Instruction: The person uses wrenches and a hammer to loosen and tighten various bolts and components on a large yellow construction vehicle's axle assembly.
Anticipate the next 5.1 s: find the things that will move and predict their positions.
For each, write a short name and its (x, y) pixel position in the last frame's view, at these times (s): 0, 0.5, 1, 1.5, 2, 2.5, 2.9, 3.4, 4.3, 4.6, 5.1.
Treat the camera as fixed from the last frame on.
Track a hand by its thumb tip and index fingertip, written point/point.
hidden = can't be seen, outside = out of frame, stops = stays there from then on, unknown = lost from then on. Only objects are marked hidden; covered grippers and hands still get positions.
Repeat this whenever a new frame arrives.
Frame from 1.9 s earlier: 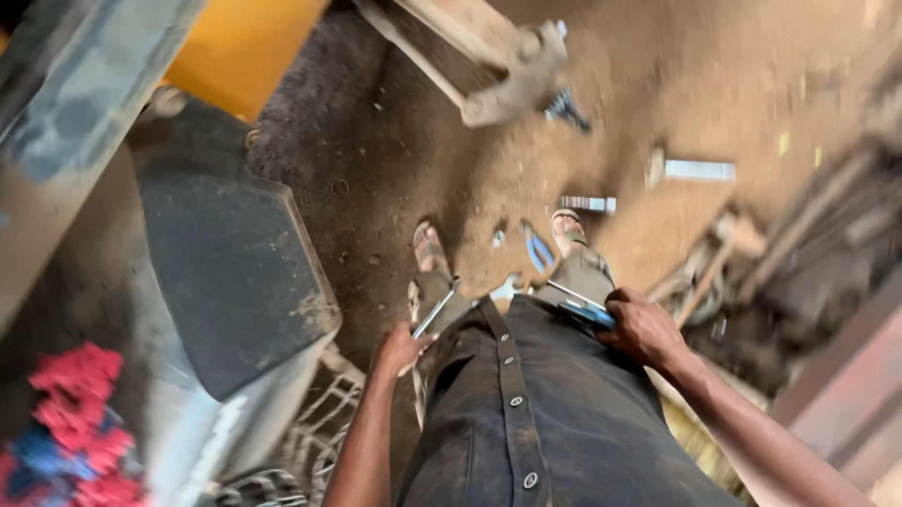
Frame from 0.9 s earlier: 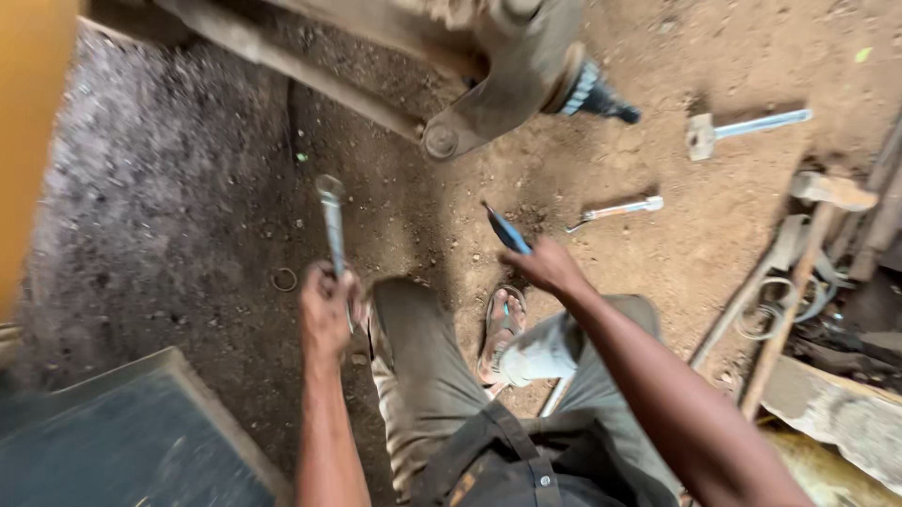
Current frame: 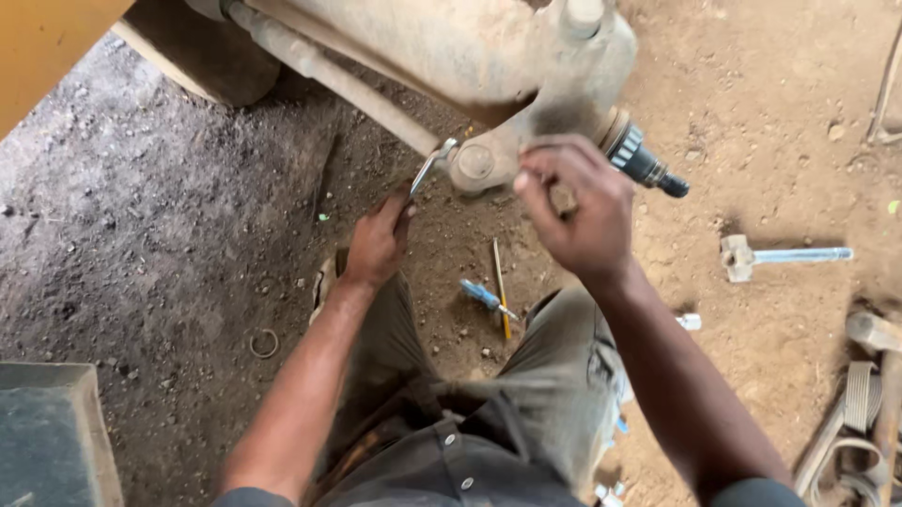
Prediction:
silver combination wrench: (417, 183) (415, 176) (366, 223) (386, 222) (366, 205) (359, 203) (356, 277) (385, 231) (411, 173) (414, 168) (421, 167)
left hand: (410, 208)/(410, 183) (409, 201)/(407, 175) (368, 230)/(370, 216) (387, 253)/(386, 219) (369, 218)/(385, 203) (360, 217)/(382, 204) (359, 237)/(378, 236) (376, 239)/(405, 163) (406, 189)/(411, 156) (406, 184)/(413, 156) (410, 196)/(415, 161)
right hand: (519, 174)/(518, 176) (495, 86)/(483, 70) (501, 82)/(489, 61) (494, 88)/(481, 55) (485, 67)/(471, 33) (484, 74)/(471, 33) (489, 72)/(478, 46) (493, 80)/(477, 49) (488, 86)/(476, 69) (484, 86)/(473, 69) (484, 90)/(479, 74)

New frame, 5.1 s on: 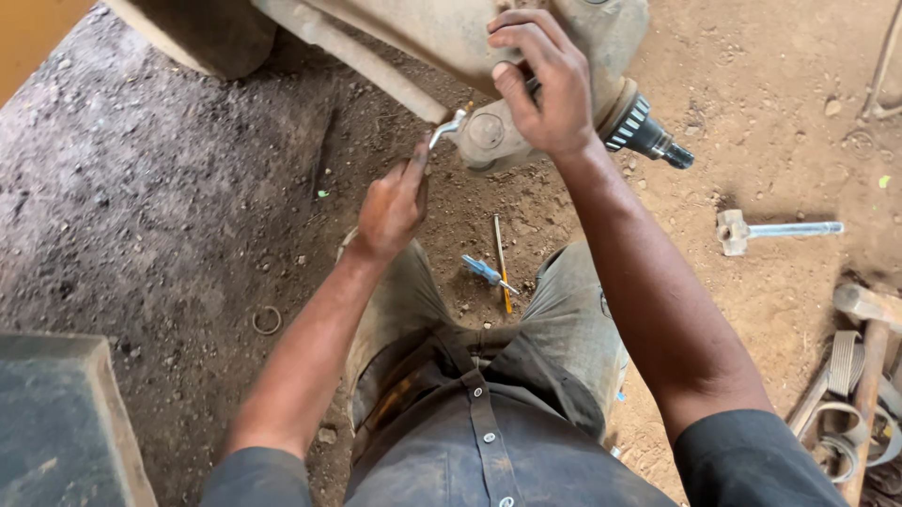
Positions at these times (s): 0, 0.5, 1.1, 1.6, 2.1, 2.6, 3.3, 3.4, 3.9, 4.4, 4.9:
silver combination wrench: (433, 144) (433, 139) (429, 147) (424, 133) (404, 117) (378, 112) (424, 133) (420, 133) (424, 134) (427, 127) (427, 134)
left hand: (422, 174)/(427, 137) (412, 175)/(421, 136) (422, 177)/(416, 136) (424, 168)/(424, 126) (410, 136)/(406, 106) (389, 127)/(384, 129) (427, 148)/(418, 133) (423, 146)/(417, 131) (426, 142)/(423, 145) (412, 142)/(407, 155) (417, 159)/(411, 152)
right hand: (503, 58)/(497, 41) (501, 58)/(495, 39) (488, 63)/(485, 47) (497, 60)/(503, 64) (571, 137)/(562, 140) (537, 267)/(527, 262) (612, 263)/(602, 257) (604, 260)/(594, 254) (503, 45)/(478, 19) (476, 44)/(456, 2) (475, 41)/outside

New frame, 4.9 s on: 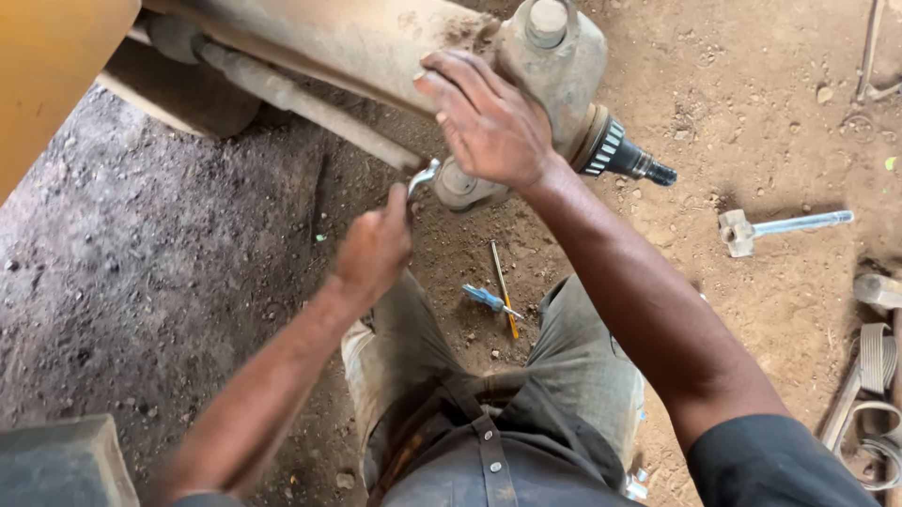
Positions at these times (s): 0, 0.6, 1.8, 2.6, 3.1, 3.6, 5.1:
silver combination wrench: (413, 186) (368, 234) (425, 192) (389, 180) (386, 174) (385, 191) (388, 182)
left hand: (405, 211)/(400, 204) (409, 192)/(400, 186) (423, 192)/(434, 200) (410, 176)/(411, 195) (403, 151)/(406, 172) (404, 148)/(406, 163) (408, 135)/(407, 155)
right hand: (444, 104)/(423, 69) (449, 97)/(434, 62) (454, 98)/(440, 62) (441, 98)/(430, 51) (433, 97)/(426, 47) (428, 74)/(424, 23) (431, 91)/(429, 78)

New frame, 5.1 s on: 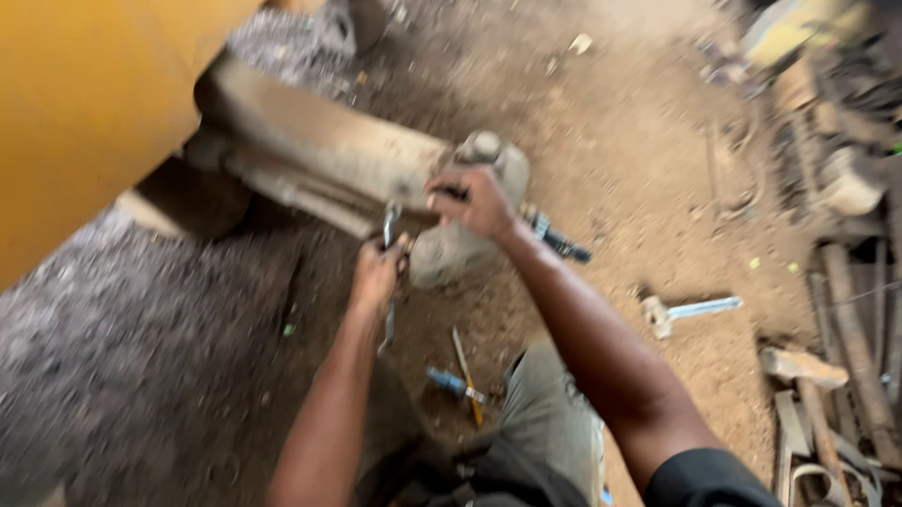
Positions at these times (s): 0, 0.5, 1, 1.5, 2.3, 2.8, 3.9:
silver combination wrench: (388, 275) (378, 266) (392, 288) (386, 264) (397, 257) (397, 258) (387, 285)
left hand: (406, 237)/(404, 252) (397, 239)/(401, 249) (394, 288)/(393, 288) (389, 267)/(388, 262) (388, 275)/(388, 258) (397, 263)/(395, 255) (381, 284)/(399, 283)
right hand: (431, 200)/(428, 192) (424, 205)/(423, 196) (437, 199)/(432, 192) (439, 183)/(436, 176) (441, 181)/(437, 179) (447, 184)/(440, 182) (452, 184)/(451, 180)

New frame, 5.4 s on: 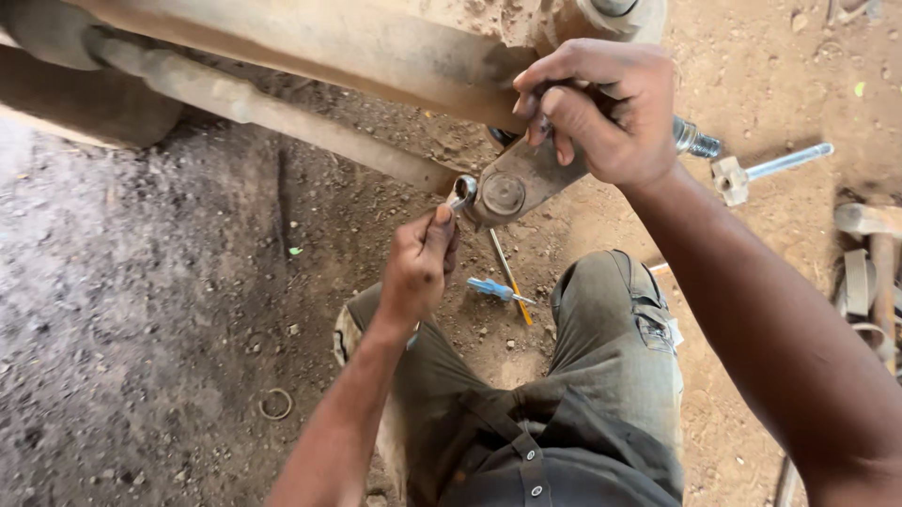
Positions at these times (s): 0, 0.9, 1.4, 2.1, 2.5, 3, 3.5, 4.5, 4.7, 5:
silver combination wrench: (447, 218) (435, 217) (402, 275) (420, 183) (416, 178) (378, 204) (371, 289) (407, 301) stops
left hand: (441, 208)/(448, 249) (438, 204)/(444, 252) (438, 171)/(428, 228) (417, 176)/(413, 214) (418, 177)/(424, 186) (383, 201)/(387, 219) (360, 276)/(349, 277) (872, 281)/(830, 279) (749, 295)/(720, 296) (646, 292)/(624, 302)
right hand: (547, 86)/(528, 88) (544, 88)/(520, 95) (547, 69)/(525, 74) (531, 85)/(508, 81) (516, 74)/(494, 73) (572, 81)/(550, 66) (486, 302)/(471, 292) outside outside outside

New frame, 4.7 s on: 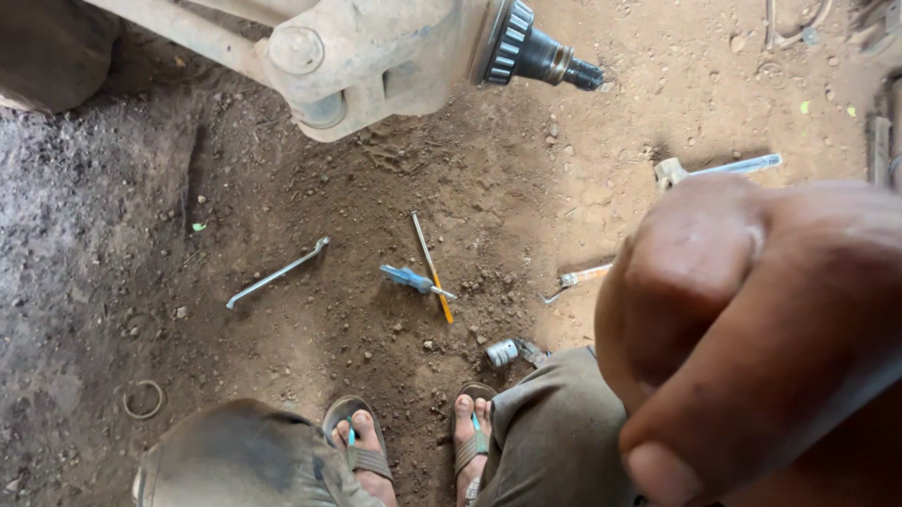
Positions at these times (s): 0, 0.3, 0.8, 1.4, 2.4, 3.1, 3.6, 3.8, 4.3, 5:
left hand: (646, 293)/(621, 299) (546, 293)/(528, 307) (417, 225)/(411, 250) (250, 3)/(280, 87) outside (326, 6)/(302, 38) outside/(299, 2) outside outside outside/(309, 7)
right hand: (735, 314)/(755, 180) (730, 314)/(760, 193) (719, 264)/(767, 153) (584, 152)/(605, 61) (604, 291)/(624, 256) outside outside outside (460, 195)/(481, 194) (371, 47)/(375, 36)

